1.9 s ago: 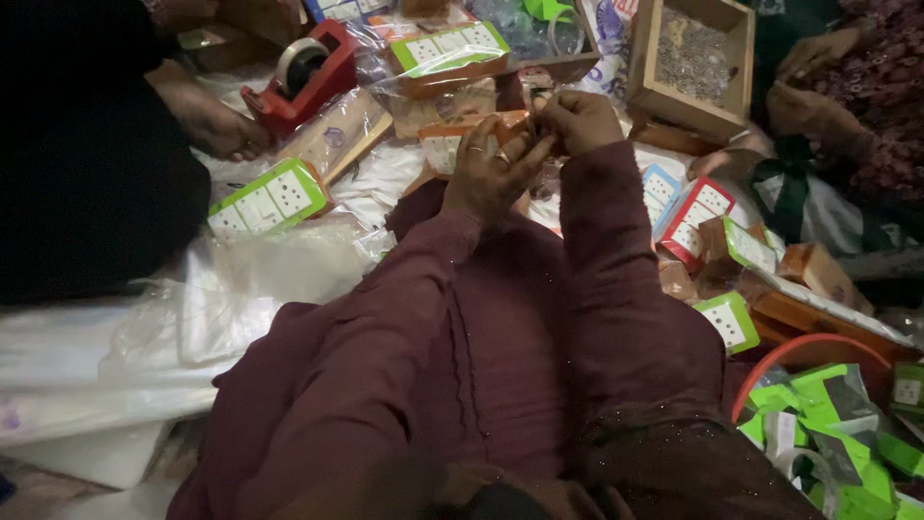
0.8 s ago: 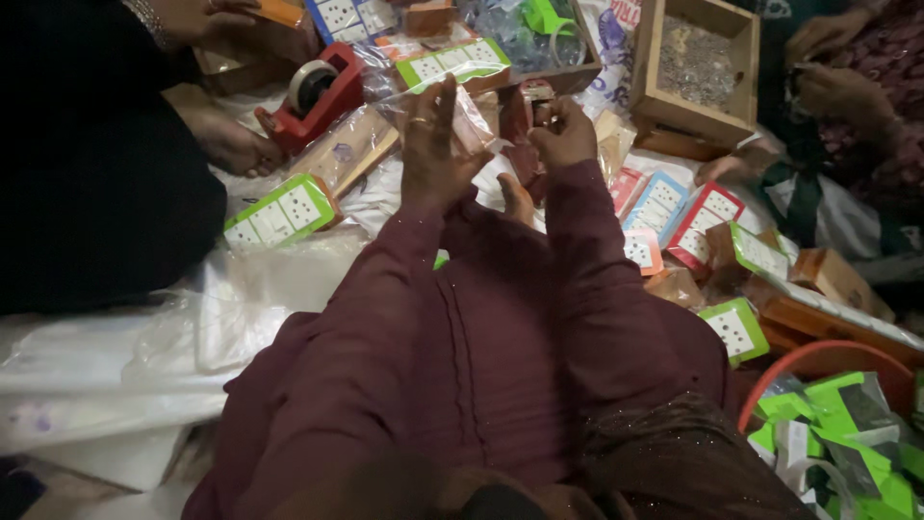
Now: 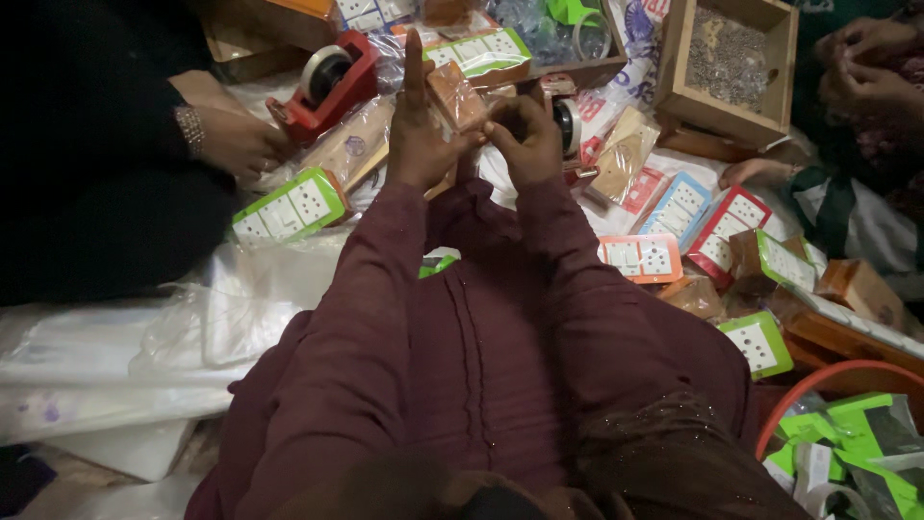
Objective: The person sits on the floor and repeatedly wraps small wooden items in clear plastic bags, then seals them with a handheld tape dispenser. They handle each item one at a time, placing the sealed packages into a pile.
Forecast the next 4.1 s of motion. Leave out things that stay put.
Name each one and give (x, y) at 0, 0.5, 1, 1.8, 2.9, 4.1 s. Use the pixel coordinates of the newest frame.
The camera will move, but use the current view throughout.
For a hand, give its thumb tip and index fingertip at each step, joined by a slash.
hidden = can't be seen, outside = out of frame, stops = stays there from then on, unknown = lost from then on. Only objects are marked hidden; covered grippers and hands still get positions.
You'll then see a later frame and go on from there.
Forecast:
orange-faced wooden socket board in clear plastic: (456, 101) (461, 107) (463, 104) (458, 103) (482, 105) (448, 110)
left hand: (486, 141)/(407, 43) (494, 136)/(407, 42) (477, 118)/(421, 46) (473, 112)/(407, 37) (502, 117)/(451, 45) (453, 101)/(438, 77)
right hand: (488, 129)/(494, 116) (493, 129)/(488, 119) (614, 103)/(613, 87) (571, 200)/(579, 198) (492, 136)/(518, 69) (460, 140)/(471, 111)

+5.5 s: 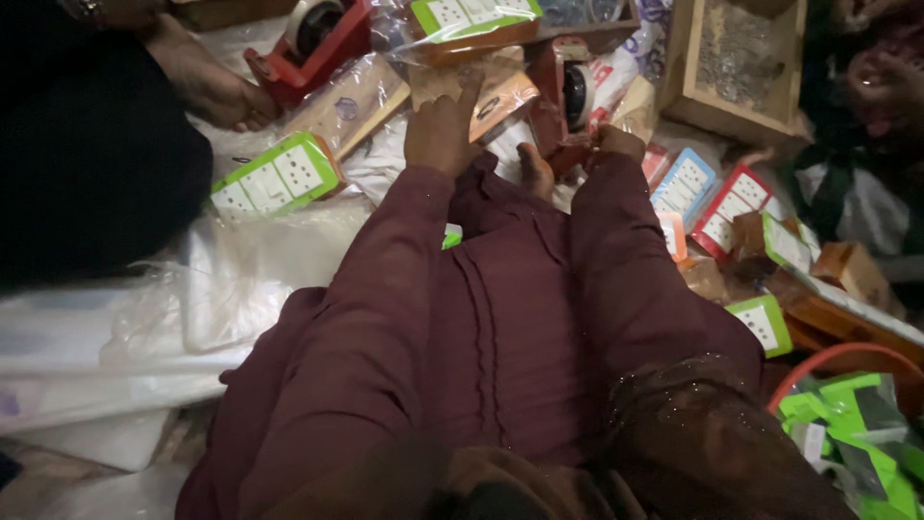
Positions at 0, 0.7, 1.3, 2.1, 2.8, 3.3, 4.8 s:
orange-faced wooden socket board in clear plastic: (494, 104) (491, 106) (499, 105) (491, 115) (715, 170) outside (649, 174)
left hand: (479, 148)/(475, 67) (500, 131)/(483, 44) (491, 133)/(469, 46) (510, 104)/(442, 34) (383, 156)/(361, 115) (432, 200)/(413, 143) (485, 235)/(480, 182)
right hand: (592, 144)/(598, 150) (531, 112)/(526, 110) (489, 117)/(491, 99) (519, 95)/(507, 115) (735, 124)/(716, 94) outside (600, 133)/(599, 114)

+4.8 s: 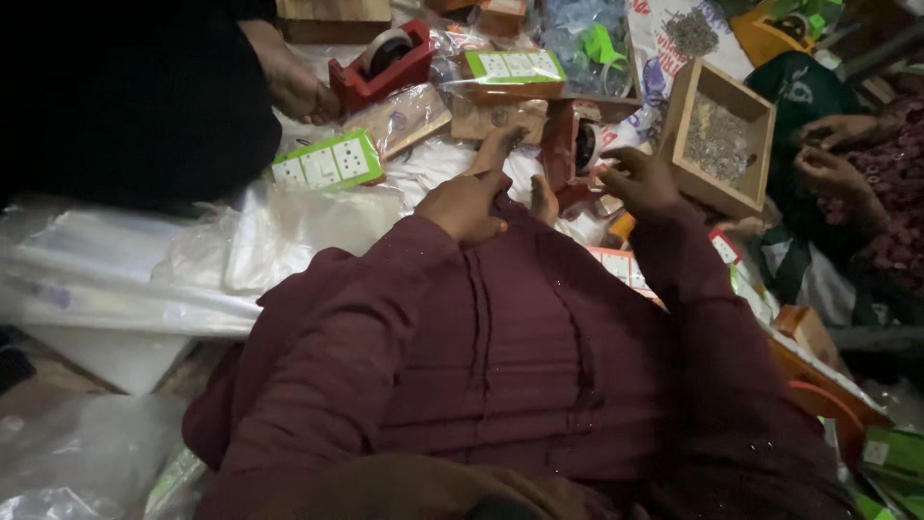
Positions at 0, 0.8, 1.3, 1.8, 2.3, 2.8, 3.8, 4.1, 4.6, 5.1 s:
green-faced wooden socket board in clear plastic: (513, 72) (517, 73) (565, 131) (480, 154) (476, 144) (508, 154) (496, 162) (490, 164) (485, 165) (493, 165)
left hand: (501, 228)/(503, 186) (551, 211)/(550, 173) (545, 176)/(498, 98) (468, 115)/(463, 102) (439, 96)/(401, 64) (461, 120)/(391, 110) (459, 149)/(420, 119) (441, 134)/(419, 108) (451, 140)/(427, 99) (437, 135)/(423, 93)
right hand: (603, 173)/(604, 160) (477, 83)/(470, 50) (614, 56)/(611, 54) (495, 112)/(496, 69) (470, 158)/(483, 86) (482, 170)/(483, 122) (463, 179)/(464, 117) (468, 182)/(466, 121) (493, 178)/(489, 152) (568, 147)/(566, 142)

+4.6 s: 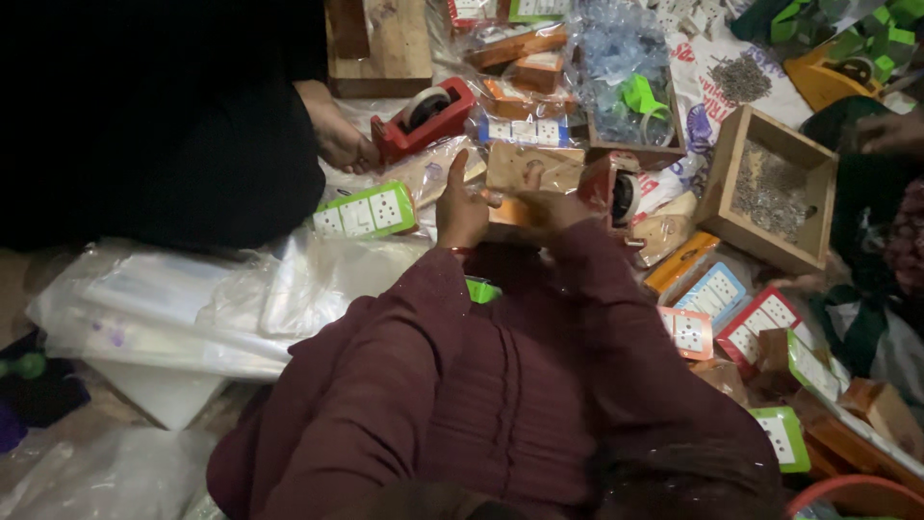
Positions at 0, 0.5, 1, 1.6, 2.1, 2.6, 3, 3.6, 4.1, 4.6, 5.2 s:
green-faced wooden socket board in clear plastic: (517, 217) (525, 217) (523, 215) (509, 215) (516, 214) (510, 216) (525, 207) (529, 206) (524, 200) (522, 195) (515, 191)
left hand: (483, 193)/(462, 153) (470, 188)/(457, 148) (471, 183)/(448, 143) (430, 168)/(416, 148) (513, 205)/(543, 154) (519, 211)/(533, 152) (524, 204)/(549, 160) (518, 190)/(550, 162) (536, 193)/(543, 164) (522, 204)/(544, 155) (491, 205)/(507, 153)
right hand: (525, 230)/(521, 203) (604, 198)/(602, 193) (608, 195)/(604, 186) (529, 202)/(527, 191) (510, 204)/(510, 192) (515, 213)/(521, 205) (530, 200)/(528, 195) (539, 200)/(542, 192) (542, 201)/(544, 182) (536, 200)/(533, 193) (528, 215)/(526, 195)

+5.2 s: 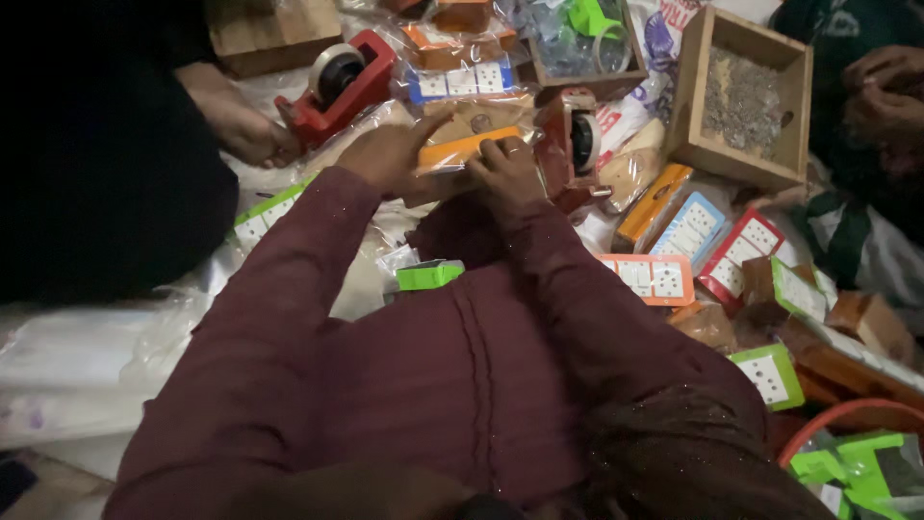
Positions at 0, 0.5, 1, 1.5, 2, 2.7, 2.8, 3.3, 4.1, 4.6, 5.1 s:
green-faced wooden socket board in clear plastic: (459, 159) (464, 155) (471, 158) (472, 158) (471, 161) (473, 159) (471, 162) (476, 147) (485, 163) (472, 163) (465, 162)
left hand: (434, 181)/(441, 116) (461, 161)/(449, 106) (480, 176)/(496, 118) (479, 170)/(486, 108) (482, 174)/(489, 113) (472, 160)/(494, 103) (468, 162)/(501, 104) (483, 170)/(474, 98) (483, 171)/(510, 117) (459, 183)/(456, 118) (437, 194)/(434, 143)
right hand: (479, 184)/(472, 162) (472, 182)/(464, 165) (516, 178)/(514, 159) (574, 181)/(605, 179) (597, 167)/(607, 169) (499, 150)/(505, 153) (493, 146)/(512, 159) (494, 166)/(521, 161) (494, 182)/(493, 156) (482, 198)/(483, 150) (480, 198)/(479, 144)

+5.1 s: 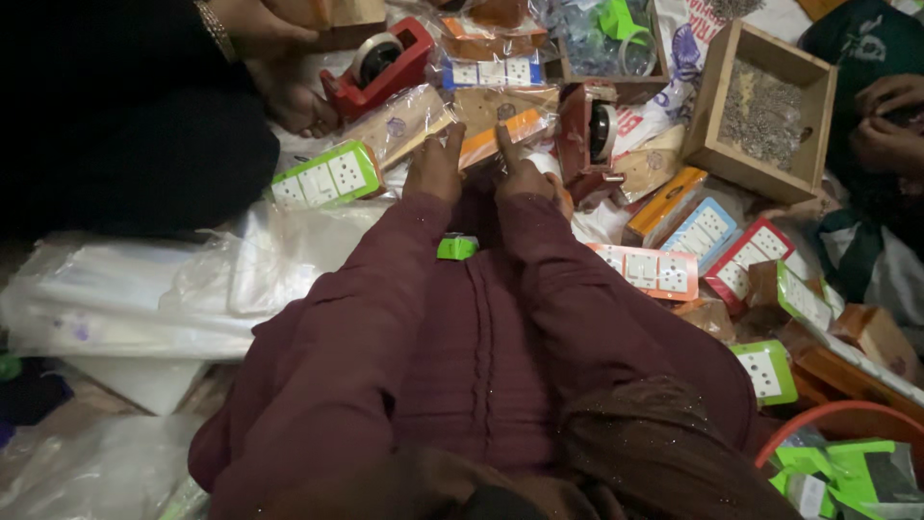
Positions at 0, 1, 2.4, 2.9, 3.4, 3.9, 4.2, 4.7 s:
green-faced wooden socket board in clear plastic: (488, 144) (502, 141) (489, 128) (516, 144) (517, 132) (516, 127) (525, 131) (505, 132)
left hand: (459, 173)/(460, 124) (474, 174)/(473, 134) (450, 164)/(433, 88) (466, 167)/(495, 116) (449, 138)/(434, 87) (494, 161)/(483, 134) (505, 168)/(501, 123) (504, 147)/(510, 127)
right hand: (499, 178)/(502, 128) (603, 192)/(609, 188) (461, 162)/(479, 173) (494, 165)/(497, 120) (543, 126)/(542, 93) (525, 143)/(546, 77) (532, 134)/(537, 95) (483, 141)/(516, 133)

